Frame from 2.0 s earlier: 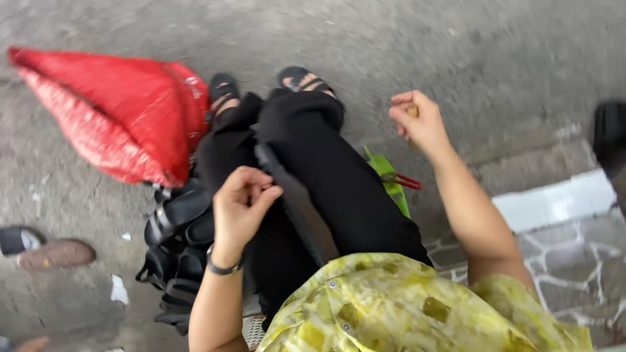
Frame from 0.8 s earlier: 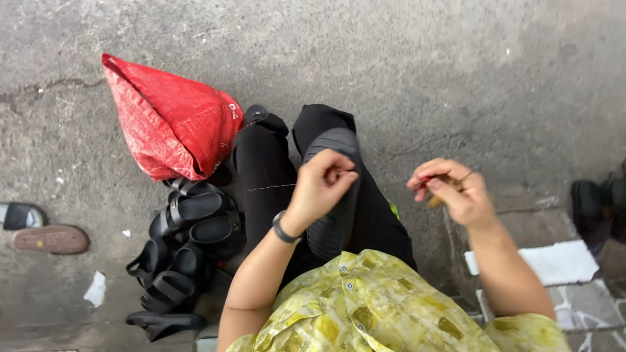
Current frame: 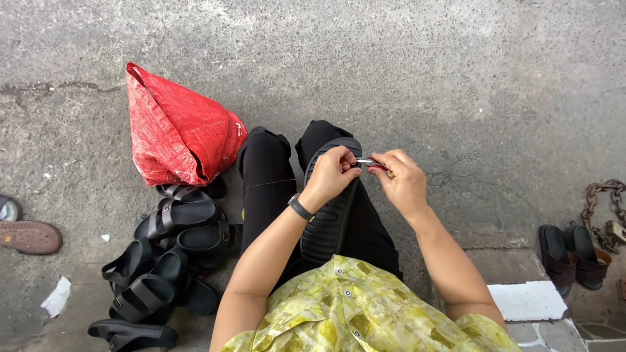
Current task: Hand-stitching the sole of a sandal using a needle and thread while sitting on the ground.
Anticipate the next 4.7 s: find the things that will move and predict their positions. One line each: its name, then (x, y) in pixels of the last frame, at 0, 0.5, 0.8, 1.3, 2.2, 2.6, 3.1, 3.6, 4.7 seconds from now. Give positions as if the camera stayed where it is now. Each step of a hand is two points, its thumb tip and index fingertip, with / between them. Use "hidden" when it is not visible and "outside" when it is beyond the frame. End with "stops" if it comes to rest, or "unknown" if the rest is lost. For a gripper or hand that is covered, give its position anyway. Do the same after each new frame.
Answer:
black sandal with ribbed sole: (330, 200) (321, 190) (314, 184) (322, 183) (317, 194) (320, 186) (320, 200) stops
red thread snips: (373, 163) (411, 168) (406, 210) (403, 217) (399, 231) stops
wooden-handled stitching awl: (389, 173) (422, 185) hidden hidden (339, 227) (331, 216) (323, 202) (309, 203) (309, 205)
left hand: (358, 173)/(353, 164) (336, 203)/(323, 176) (335, 217)/(322, 188) (340, 213)/(327, 186) (331, 220)/(321, 196) (334, 215)/(323, 185) (328, 222)/(318, 196) (304, 202)/(310, 199) (306, 203)/(312, 199)
right hand: (369, 168)/(372, 157) (408, 182)/(410, 164) (406, 222)/(402, 212) (391, 221)/(389, 218) (320, 225)/(308, 213) (245, 268)/(231, 261) (307, 203)/(300, 191) (296, 205)/(290, 186) (297, 207)/(292, 188)

